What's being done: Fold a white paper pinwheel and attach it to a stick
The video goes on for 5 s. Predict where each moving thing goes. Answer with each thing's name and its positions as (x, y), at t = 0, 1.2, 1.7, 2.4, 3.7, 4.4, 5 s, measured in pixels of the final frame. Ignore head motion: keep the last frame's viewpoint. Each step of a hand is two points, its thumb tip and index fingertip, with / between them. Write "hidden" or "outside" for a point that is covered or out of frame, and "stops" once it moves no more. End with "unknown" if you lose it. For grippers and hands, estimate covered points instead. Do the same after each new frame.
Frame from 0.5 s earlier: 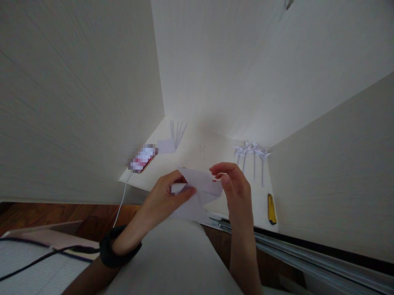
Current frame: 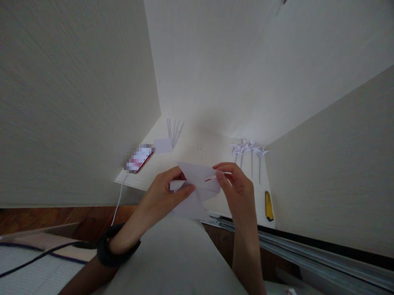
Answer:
white pinwheel paper with cut corners: (196, 189) (194, 197) (196, 205) (203, 208) (194, 208) (186, 217) (185, 219)
left hand: (193, 184)/(196, 177) (197, 184)/(198, 184) (202, 181)/(196, 186) (212, 186)/(207, 189) (201, 192)/(198, 195) (194, 192)/(193, 193) (190, 194)/(188, 200)
right hand: (218, 173)/(215, 173) (207, 178)/(202, 181) (207, 181)/(204, 182) (214, 190)/(208, 189) (203, 190)/(203, 195) (197, 193)/(196, 196) (194, 196)/(195, 201)

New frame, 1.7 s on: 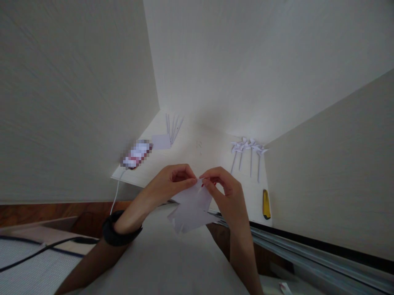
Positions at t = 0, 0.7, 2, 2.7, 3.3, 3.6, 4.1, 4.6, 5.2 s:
white pinwheel paper with cut corners: (193, 205) (200, 209) (190, 208) (182, 217) (181, 220) (181, 212) (185, 208) (186, 216) (188, 212)
left hand: (200, 180)/(193, 185) (210, 186)/(204, 188) (198, 192)/(195, 194) (191, 191)/(189, 192) (187, 194)/(185, 199) (185, 195)/(185, 199) (187, 192)/(187, 195) (189, 194)/(190, 198) (194, 201)/(194, 209)
right hand: (205, 180)/(202, 181) (212, 190)/(206, 190) (200, 189)/(200, 195) (194, 192)/(193, 196) (191, 195)/(191, 200) (192, 195)/(190, 202) (194, 191)/(195, 195) (205, 193)/(196, 200) (199, 194)/(198, 197)

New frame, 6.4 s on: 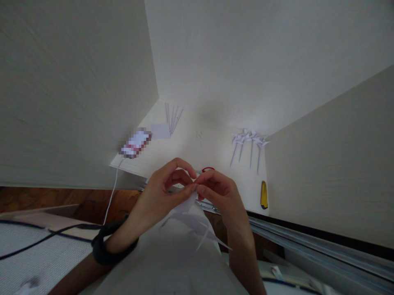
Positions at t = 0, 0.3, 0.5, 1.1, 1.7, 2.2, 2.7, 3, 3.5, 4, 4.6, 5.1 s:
white pinwheel paper with cut corners: (188, 213) (188, 208) (187, 210) (177, 217) (158, 248) (141, 255) (137, 235) (133, 219) (149, 205) (159, 206) (167, 202) (177, 197)
red-handled scissors: (205, 171) (205, 171) (205, 171) (205, 171) (199, 179) (198, 210) hidden (129, 186) (163, 164) (183, 175) (201, 173) (197, 165)
left hand: (198, 184)/(194, 178) (198, 185)/(196, 181) (197, 186)/(195, 183) (179, 190)/(180, 189) (174, 210)/(172, 211) (167, 208)/(162, 210) (159, 192)/(156, 196) (156, 180)/(152, 182) (169, 174)/(164, 174) (181, 173)/(177, 177) (186, 176)/(184, 174) (180, 171)/(177, 171)
right hand: (194, 187)/(196, 186) (197, 182)/(199, 184) (195, 183)/(198, 187) (216, 173)/(216, 169) (198, 179)/(201, 177) (200, 186)/(201, 188) (182, 214)/(200, 189) (174, 202)/(182, 186) (183, 195)/(190, 178) (188, 199)/(198, 184) (198, 178)/(207, 179) (199, 172)/(205, 168)

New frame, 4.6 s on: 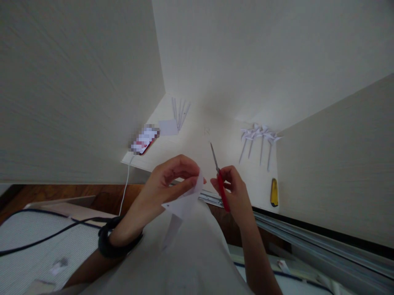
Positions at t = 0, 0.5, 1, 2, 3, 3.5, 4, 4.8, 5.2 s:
white pinwheel paper with cut corners: (183, 205) (191, 199) (191, 193) (182, 177) (185, 174) (183, 169) (181, 186) (169, 199) (157, 194)
red-handled scissors: (219, 178) (208, 165) (207, 166) (209, 168) stops
left hand: (201, 178)/(198, 176) (193, 172)/(190, 172) (189, 168)/(187, 169) (178, 168)/(178, 167) (179, 166)/(179, 165) (179, 161)/(179, 160) (180, 179)/(179, 176) (162, 181)/(161, 185) (152, 180)/(156, 170)
right hand: (211, 179)/(220, 179) (209, 170)/(215, 166) (209, 171)/(211, 168) (211, 176)/(212, 167) (211, 177)/(212, 168) (212, 173)/(213, 167) (185, 181)/(187, 176) (180, 195)/(180, 195) (168, 185)/(170, 185)

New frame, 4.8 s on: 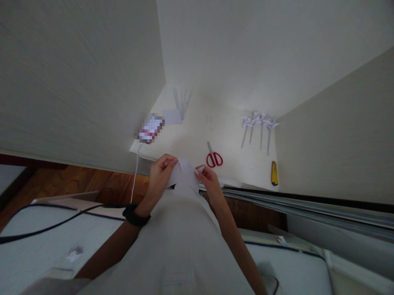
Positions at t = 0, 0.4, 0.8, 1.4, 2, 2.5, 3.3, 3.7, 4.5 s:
white pinwheel paper with cut corners: (185, 175) (174, 171) (136, 160) (130, 141) (152, 131) (155, 130) (179, 96) (195, 85) (187, 63)
left hand: (177, 159)/(177, 164) (169, 157)/(169, 152) (134, 156)/(134, 151) (126, 135)/(123, 131) (151, 124)/(146, 121) (153, 126)/(151, 119) (177, 93)/(171, 92) (194, 79)/(185, 80) (185, 58)/(176, 60)
right hand: (195, 171)/(194, 173) (183, 163)/(184, 164) (145, 150)/(145, 153) (150, 126)/(146, 131) (171, 129)/(172, 126) (174, 138)/(182, 129) (196, 105)/(193, 96) (211, 92)/(208, 85) (202, 79)/(201, 72)

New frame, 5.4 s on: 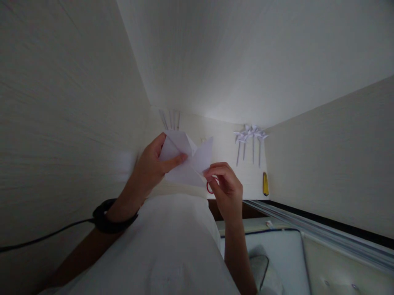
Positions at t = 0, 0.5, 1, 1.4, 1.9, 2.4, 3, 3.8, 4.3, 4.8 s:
white pinwheel paper with cut corners: (188, 159) (190, 163) (192, 164) (192, 166) (195, 171) (195, 171) (195, 171) (198, 175) (198, 172) (199, 172)
left hand: (188, 155)/(180, 147) (189, 158)/(184, 149) (189, 158)/(182, 152) (191, 163)/(189, 149) (193, 167)/(193, 153) (192, 168)/(192, 162) (193, 169)/(190, 163) (199, 177)/(197, 163) (196, 175)/(196, 158) (196, 177)/(192, 162)
right hand: (207, 176)/(204, 178) (203, 186)/(205, 180) (208, 183)/(208, 187) (206, 185)/(203, 190) (201, 185)/(199, 190) (202, 181)/(196, 176) (196, 186)/(196, 187) (203, 176)/(201, 177) (207, 175)/(204, 175) (207, 175)/(206, 177)

